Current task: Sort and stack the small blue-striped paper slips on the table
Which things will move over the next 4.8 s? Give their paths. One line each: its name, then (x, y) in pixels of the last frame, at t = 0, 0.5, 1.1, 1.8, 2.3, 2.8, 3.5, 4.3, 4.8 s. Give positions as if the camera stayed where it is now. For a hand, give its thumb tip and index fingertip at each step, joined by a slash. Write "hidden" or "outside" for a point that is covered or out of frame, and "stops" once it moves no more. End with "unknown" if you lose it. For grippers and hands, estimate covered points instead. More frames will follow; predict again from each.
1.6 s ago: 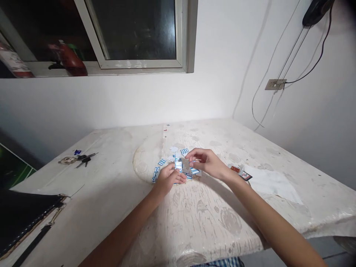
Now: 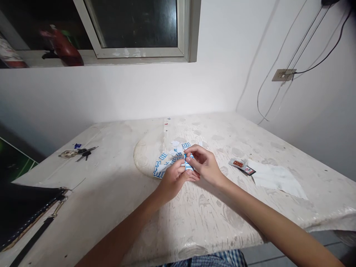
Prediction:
stack of blue-striped paper slips: (187, 163) (178, 156) (170, 153) (190, 169) (189, 168) (190, 170) (188, 169) (169, 154) (181, 167)
blue-striped paper slip: hidden hidden (188, 170) hidden hidden hidden hidden (186, 169) (184, 164)
left hand: (194, 170)/(193, 161) (181, 159)/(180, 163) (176, 157)/(173, 158) (194, 171)/(192, 172) (194, 175)/(195, 166) (194, 176)/(196, 176) (190, 175)/(194, 174) (174, 157)/(169, 160) (182, 162)/(183, 168)
right hand: (187, 157)/(185, 154) (192, 154)/(188, 145) (204, 165)/(193, 162) (193, 159)/(180, 153) (190, 160)/(179, 157) (193, 164)/(181, 162) (190, 161)/(181, 153) (193, 171)/(192, 172) (191, 159)/(180, 157)

